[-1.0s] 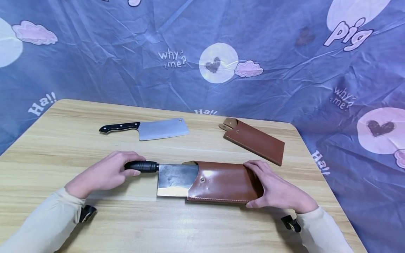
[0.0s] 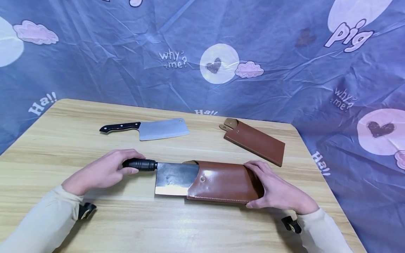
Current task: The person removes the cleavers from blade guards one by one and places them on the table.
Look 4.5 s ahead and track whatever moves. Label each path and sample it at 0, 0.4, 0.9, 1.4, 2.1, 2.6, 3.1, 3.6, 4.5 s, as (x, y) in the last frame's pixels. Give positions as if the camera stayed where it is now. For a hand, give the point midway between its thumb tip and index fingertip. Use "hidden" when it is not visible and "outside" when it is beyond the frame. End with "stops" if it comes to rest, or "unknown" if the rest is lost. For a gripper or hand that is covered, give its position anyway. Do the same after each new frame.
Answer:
dark-bladed cleaver with black handle: (168, 177) (167, 177) (168, 179) (165, 175) (161, 171) (157, 168) (155, 165) (148, 164) (138, 164)
brown leather blade guard: (224, 182) (225, 182) (226, 182) (228, 179) (230, 176) (234, 175) (235, 174) (242, 170) (252, 173)
left hand: (144, 166) (142, 166) (143, 170) (139, 165) (135, 159) (131, 158) (127, 155) (119, 154) (107, 157)
right hand: (250, 186) (251, 186) (252, 184) (253, 183) (255, 182) (258, 181) (260, 180) (266, 178) (276, 180)

